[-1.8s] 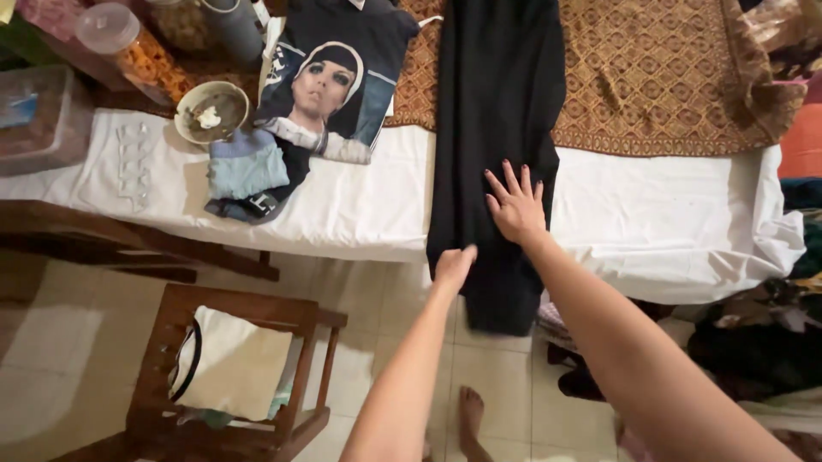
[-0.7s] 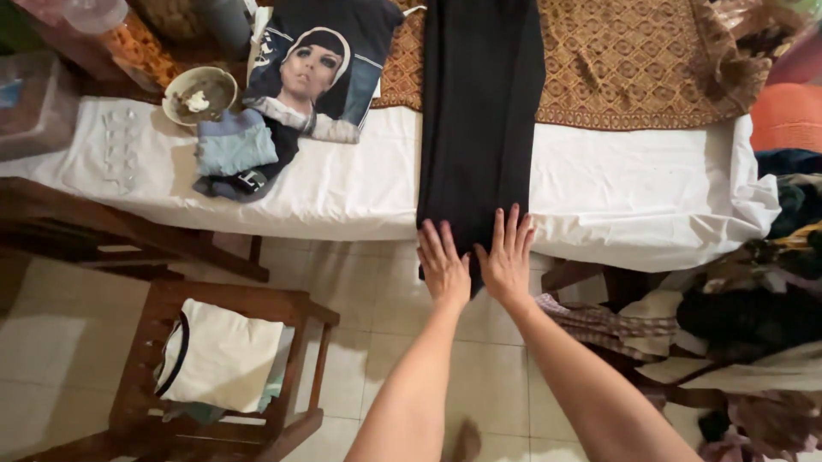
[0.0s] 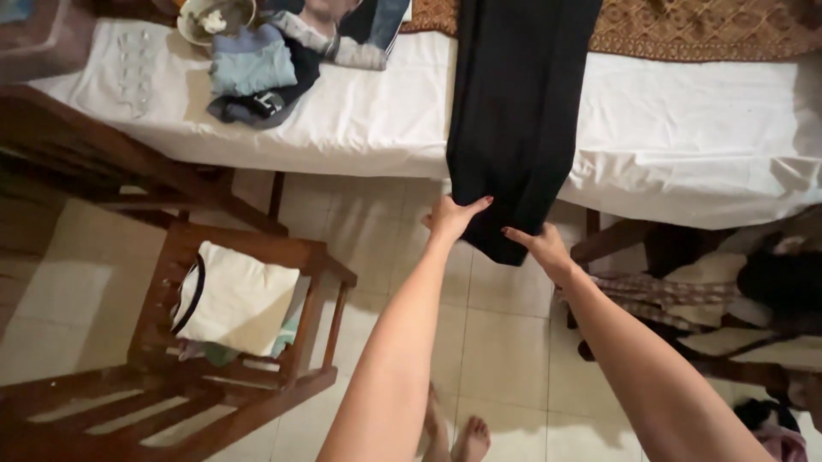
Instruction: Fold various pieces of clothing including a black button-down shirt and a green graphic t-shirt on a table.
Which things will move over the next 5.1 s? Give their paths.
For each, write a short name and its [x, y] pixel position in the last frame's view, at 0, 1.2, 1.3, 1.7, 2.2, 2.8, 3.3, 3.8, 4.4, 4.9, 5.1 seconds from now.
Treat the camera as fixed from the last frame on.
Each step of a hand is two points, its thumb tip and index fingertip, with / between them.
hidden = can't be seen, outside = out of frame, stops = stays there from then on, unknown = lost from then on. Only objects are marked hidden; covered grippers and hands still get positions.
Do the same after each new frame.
black trousers with white drawstring: [520, 71] outside outside outside outside outside outside outside outside outside outside
left hand: [490, 201]/[454, 189] [518, 150]/[511, 88] [510, 153]/[509, 95] [508, 80]/[515, 79] outside outside outside outside outside outside outside
right hand: [508, 230]/[512, 217] [530, 145]/[548, 85] [538, 152]/[543, 92] [581, 79]/[569, 71] outside outside outside outside outside outside outside

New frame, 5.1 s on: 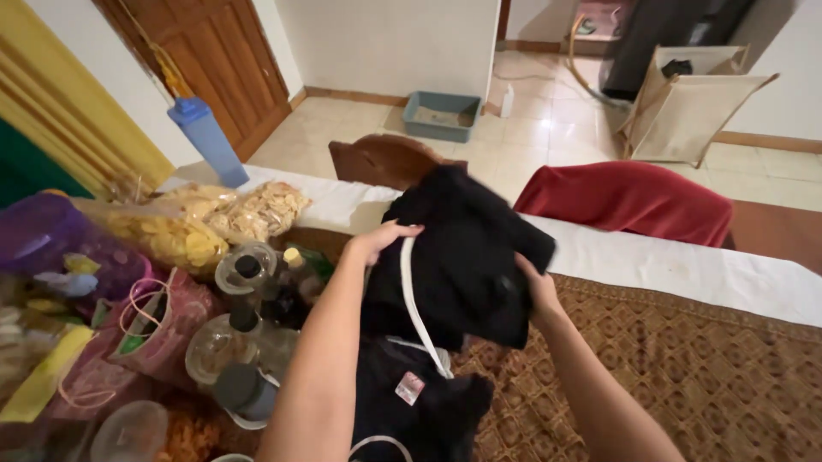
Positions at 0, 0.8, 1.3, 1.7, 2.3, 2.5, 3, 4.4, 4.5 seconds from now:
black trousers with white drawstring: [462, 259] [440, 277] [487, 310] stops
left hand: [427, 233]/[427, 229] [429, 309]/[428, 288] [576, 456]/[575, 452] outside outside outside outside unknown
right hand: [520, 259]/[517, 260] [434, 280]/[444, 250] [602, 386]/[627, 346] outside unknown

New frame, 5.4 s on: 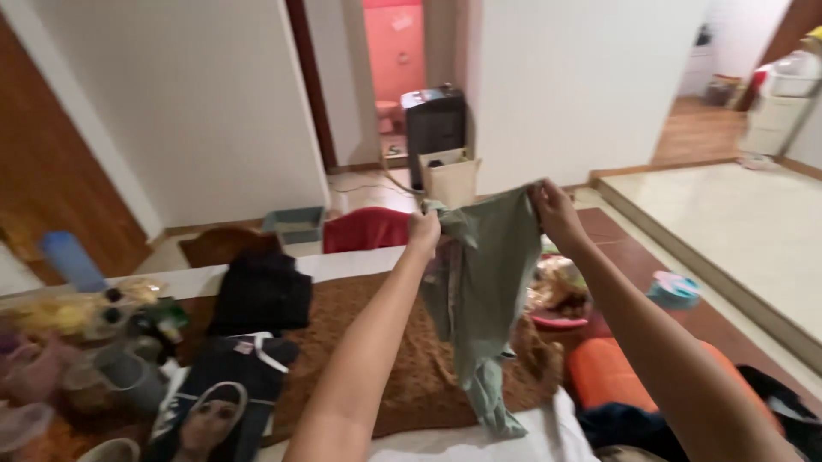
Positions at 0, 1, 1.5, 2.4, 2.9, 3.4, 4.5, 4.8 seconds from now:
green Nirvana t-shirt: [485, 282] [416, 213] [392, 251] [389, 232] [404, 246] [479, 213] [469, 360] [412, 396]
left hand: [435, 208]/[431, 213] [391, 178]/[390, 175] [374, 120]/[376, 109] [274, 154]/[275, 158] [288, 141]/[296, 133] [371, 116]/[379, 112] [399, 254]/[409, 255] [318, 314]/[325, 314]
right hand: [531, 190]/[525, 195] [429, 84]/[446, 75] [397, 221]/[410, 206] [472, 159]/[468, 157] [494, 146]/[500, 134] [601, 115]/[602, 116] [453, 410]/[453, 408] [313, 461]/[314, 456]

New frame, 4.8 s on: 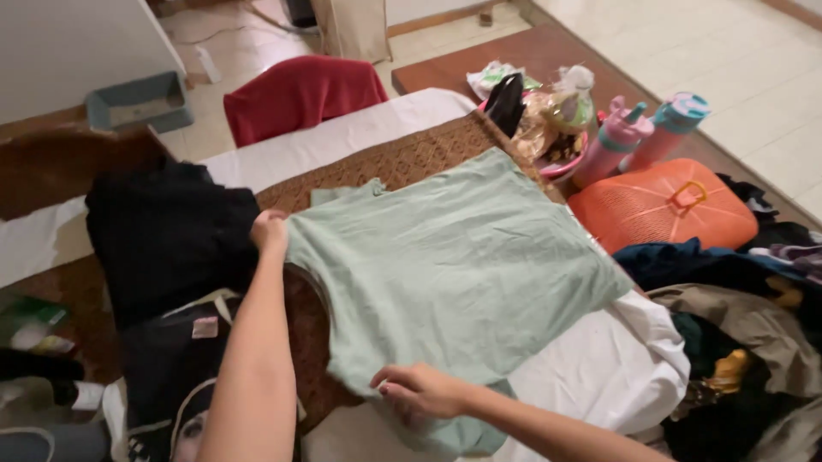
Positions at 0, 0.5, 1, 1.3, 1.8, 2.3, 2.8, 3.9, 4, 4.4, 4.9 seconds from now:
green Nirvana t-shirt: [456, 276] [426, 253] [436, 240] [443, 249] [445, 242] [418, 213] [421, 204] [412, 219] [415, 221] [411, 213] [411, 209]
left hand: [283, 211]/[291, 208] [426, 306]/[415, 279] [460, 403]/[458, 366] [449, 389]/[452, 371] [402, 357]/[401, 346] [314, 248]/[310, 238] [393, 247]/[389, 231] [316, 305]/[312, 302] [366, 280]/[369, 269] [390, 236]/[389, 233] [424, 245]/[427, 231]
right hand: [392, 385]/[384, 376] [476, 265]/[473, 235] [545, 292]/[524, 275] [566, 281]/[540, 265] [568, 245]/[558, 242] [517, 186]/[509, 179] [470, 219]/[456, 192] [546, 220]/[548, 214] [510, 218]/[506, 210] [450, 240]/[436, 218] [499, 196]/[517, 183]

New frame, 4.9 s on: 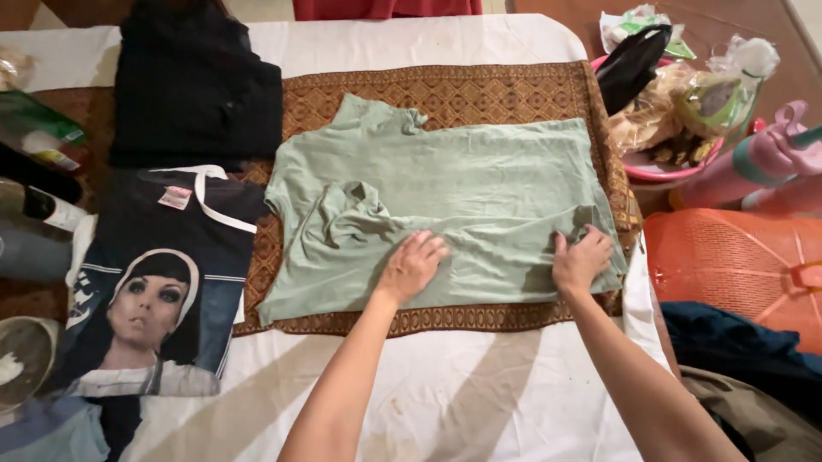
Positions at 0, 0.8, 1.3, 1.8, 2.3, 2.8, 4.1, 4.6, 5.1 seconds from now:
green Nirvana t-shirt: [443, 212] [441, 220] [423, 220] [440, 227] [435, 212] [430, 213] [453, 222] [440, 219] [435, 239]
left hand: [437, 263]/[446, 249] [461, 282]/[466, 249] [347, 289]/[342, 260] [304, 257]/[304, 248] [319, 221]/[328, 199] [307, 199]/[305, 186] [309, 161]/[291, 136] [301, 158]/[297, 148] [330, 218]/[339, 207]
right hand: [557, 234]/[586, 227] [474, 264]/[468, 236] [485, 261]/[484, 224] [380, 233]/[376, 221] [383, 218]/[369, 201] [384, 197]/[386, 184] [403, 126]/[414, 119] [415, 136]/[418, 134] [462, 200]/[443, 187]

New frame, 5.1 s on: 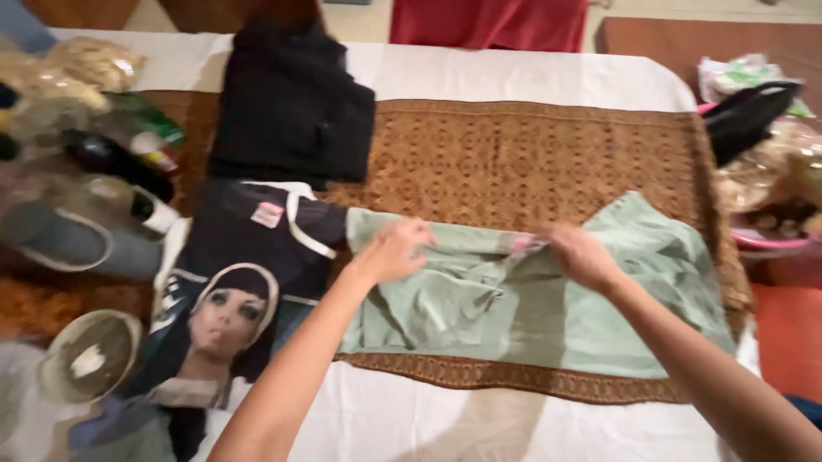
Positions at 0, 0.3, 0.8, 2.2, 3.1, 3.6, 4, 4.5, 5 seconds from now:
green Nirvana t-shirt: [527, 293] [526, 299] [521, 299] [520, 299] [520, 296] [525, 308] [534, 307] [585, 303] [636, 313]
left hand: [419, 255]/[429, 246] [504, 269]/[514, 243] [516, 278]/[535, 264] [565, 286]/[575, 255] [396, 280]/[402, 279] [419, 296]/[410, 259] [383, 282]/[350, 278] [578, 276]/[553, 270] [619, 326]/[632, 284]
right hand: [557, 252]/[539, 236] [625, 236]/[603, 209] [704, 284]/[703, 281] [603, 281]/[615, 248] [477, 277]/[470, 283] [435, 308]/[429, 270] [390, 319]/[400, 271] [524, 261]/[500, 246] [694, 319]/[664, 294]

